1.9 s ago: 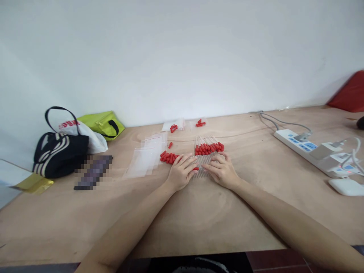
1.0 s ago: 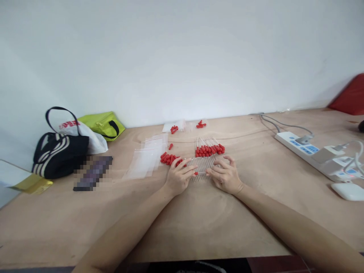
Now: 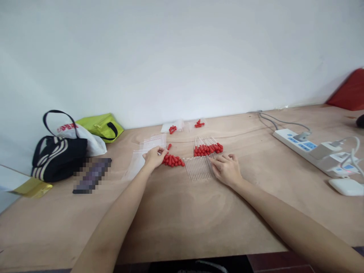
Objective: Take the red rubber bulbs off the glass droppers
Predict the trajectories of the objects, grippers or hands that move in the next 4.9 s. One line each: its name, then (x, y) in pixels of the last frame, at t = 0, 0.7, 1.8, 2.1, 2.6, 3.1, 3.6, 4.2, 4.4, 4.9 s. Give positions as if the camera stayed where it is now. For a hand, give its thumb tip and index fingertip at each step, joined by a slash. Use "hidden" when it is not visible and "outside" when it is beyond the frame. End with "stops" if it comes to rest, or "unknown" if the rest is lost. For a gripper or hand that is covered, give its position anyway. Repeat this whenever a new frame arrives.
red rubber bulb: hidden (195, 152) (194, 167) (196, 168) (197, 172) (196, 173) (184, 162) (168, 151) (170, 152) hidden
glass dropper tube: hidden (195, 142) (208, 168) (209, 168) (208, 172) (207, 173) (213, 162) (219, 164) stops
left hand: (166, 151)/(165, 153) (201, 152)/(198, 150) (191, 168)/(191, 168) (194, 171)/(194, 167) (197, 172)/(198, 173) (196, 172)/(195, 174) (182, 162)/(184, 161) (175, 150)/(171, 151) (177, 146)/(174, 150) (201, 154)/(196, 149)
right hand: (213, 164)/(209, 161) (210, 167)/(210, 161) (210, 168)/(206, 158) (207, 169)/(204, 166) (207, 171)/(205, 172) (207, 172)/(206, 172) (217, 162)/(215, 163) (224, 163)/(220, 159) (221, 162)/(218, 161) (224, 158)/(221, 159)

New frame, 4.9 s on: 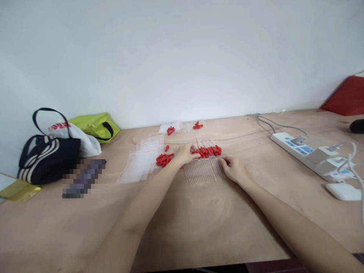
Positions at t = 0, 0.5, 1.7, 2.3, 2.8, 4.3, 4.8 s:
red rubber bulb: (192, 152) (187, 148) (193, 174) (192, 178) (192, 177) (165, 149) hidden
glass dropper tube: (192, 144) (189, 141) (205, 174) (204, 178) (204, 177) (208, 169) hidden
left hand: (199, 156)/(195, 151) (188, 152)/(187, 149) (195, 177)/(196, 173) (193, 178)/(191, 180) (192, 177)/(191, 180) (165, 149)/(164, 151) (198, 149)/(193, 154)
right hand: (222, 160)/(219, 161) (223, 159)/(220, 160) (206, 175)/(204, 174) (206, 177)/(205, 177) (207, 177)/(205, 176) (206, 173)/(207, 168) (213, 164)/(212, 163)

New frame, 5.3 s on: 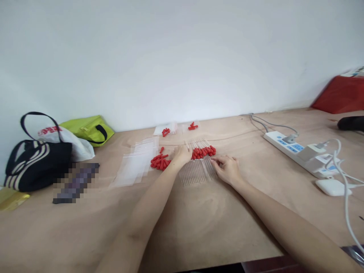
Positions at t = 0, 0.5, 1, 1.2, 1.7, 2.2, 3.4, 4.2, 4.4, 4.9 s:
red rubber bulb: (188, 153) (180, 171) (186, 176) (186, 177) (187, 180) (164, 158) hidden hidden hidden hidden
glass dropper tube: (187, 145) (193, 168) (197, 175) (198, 177) (199, 179) (208, 165) (209, 170) hidden hidden hidden
red rubber bulb: hidden hidden hidden hidden hidden hidden hidden (175, 154) (177, 162) (183, 170)
glass dropper tube: hidden hidden hidden hidden hidden hidden hidden (185, 148) (191, 159) (195, 169)
left hand: (190, 149)/(188, 153) (181, 173)/(178, 173) (186, 178)/(185, 178) (188, 179)/(190, 172) (189, 181)/(188, 181) (166, 164)/(168, 160) (188, 154)/(183, 158) (175, 156)/(176, 157) (176, 164)/(179, 164) (183, 172)/(185, 172)
right hand: (212, 161)/(210, 161) (204, 171)/(202, 158) (198, 177)/(197, 175) (198, 177)/(197, 176) (200, 178)/(197, 178) (211, 165)/(208, 166) (211, 165)/(209, 162) (217, 160)/(217, 157) (220, 155)/(218, 155) (201, 170)/(198, 162)

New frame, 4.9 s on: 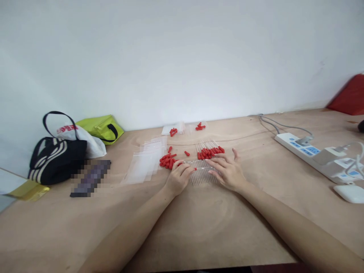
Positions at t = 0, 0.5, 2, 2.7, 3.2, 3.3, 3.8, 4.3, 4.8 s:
red rubber bulb: (193, 169) (196, 174) (166, 154) (161, 151) hidden hidden hidden hidden hidden
glass dropper tube: (205, 168) (207, 174) (216, 156) (213, 169) hidden hidden hidden hidden hidden
red rubber bulb: hidden hidden hidden hidden hidden (196, 153) (195, 147) (193, 168) (195, 172)
glass dropper tube: hidden hidden hidden hidden hidden (197, 146) (200, 143) (205, 171) (208, 173)
left hand: (193, 171)/(194, 171) (196, 176)/(198, 171) (166, 153)/(167, 161) (166, 151)/(163, 151) (188, 150)/(186, 152) (199, 152)/(196, 153) (200, 147)/(197, 150) (191, 170)/(190, 169) (197, 174)/(196, 170)
right hand: (211, 170)/(207, 162) (207, 175)/(205, 174) (223, 160)/(219, 159) (215, 168)/(210, 165) (212, 165)/(212, 162) (219, 159)/(219, 160) (226, 155)/(225, 157) (211, 172)/(207, 163) (209, 172)/(206, 171)

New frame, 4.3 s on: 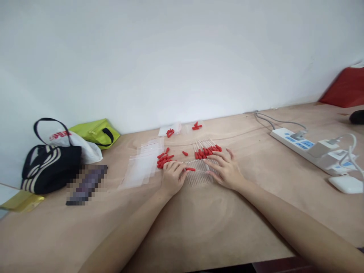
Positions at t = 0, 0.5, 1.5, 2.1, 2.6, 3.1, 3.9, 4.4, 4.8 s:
red rubber bulb: (191, 169) (193, 173) (194, 177) (166, 155) (167, 154) hidden hidden hidden hidden
glass dropper tube: (203, 171) (206, 172) (205, 175) (217, 164) (213, 170) hidden hidden hidden hidden
red rubber bulb: hidden hidden hidden hidden hidden hidden (200, 152) (187, 165) (193, 173)
glass dropper tube: hidden hidden hidden hidden hidden hidden (198, 145) (200, 158) (207, 173)
left hand: (189, 171)/(188, 170) (195, 175)/(194, 170) (192, 174)/(190, 185) (167, 157)/(169, 153) (170, 155)/(167, 155) (191, 155)/(188, 156) (201, 153)/(200, 151) (184, 169)/(184, 166) (187, 176)/(189, 172)
right hand: (209, 172)/(205, 163) (207, 172)/(204, 171) (209, 175)/(206, 177) (219, 165)/(215, 164) (214, 167)/(211, 165) (212, 167)/(211, 162) (217, 161)/(214, 160) (215, 162)/(215, 149) (207, 174)/(203, 171)

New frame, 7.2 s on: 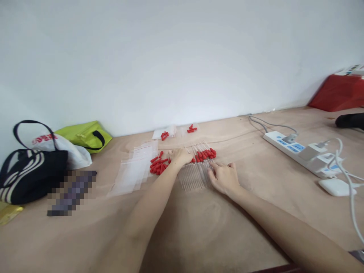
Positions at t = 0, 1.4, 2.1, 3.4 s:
red rubber bulb: (192, 159) (192, 179) (163, 156) hidden
glass dropper tube: (191, 150) (203, 179) (214, 156) (217, 169)
left hand: (191, 154)/(187, 157) (190, 178)/(187, 189) (165, 155)/(165, 159) (201, 158)/(201, 155)
right hand: (211, 169)/(209, 167) (204, 179)/(200, 180) (216, 160)/(216, 161) (219, 162)/(216, 163)

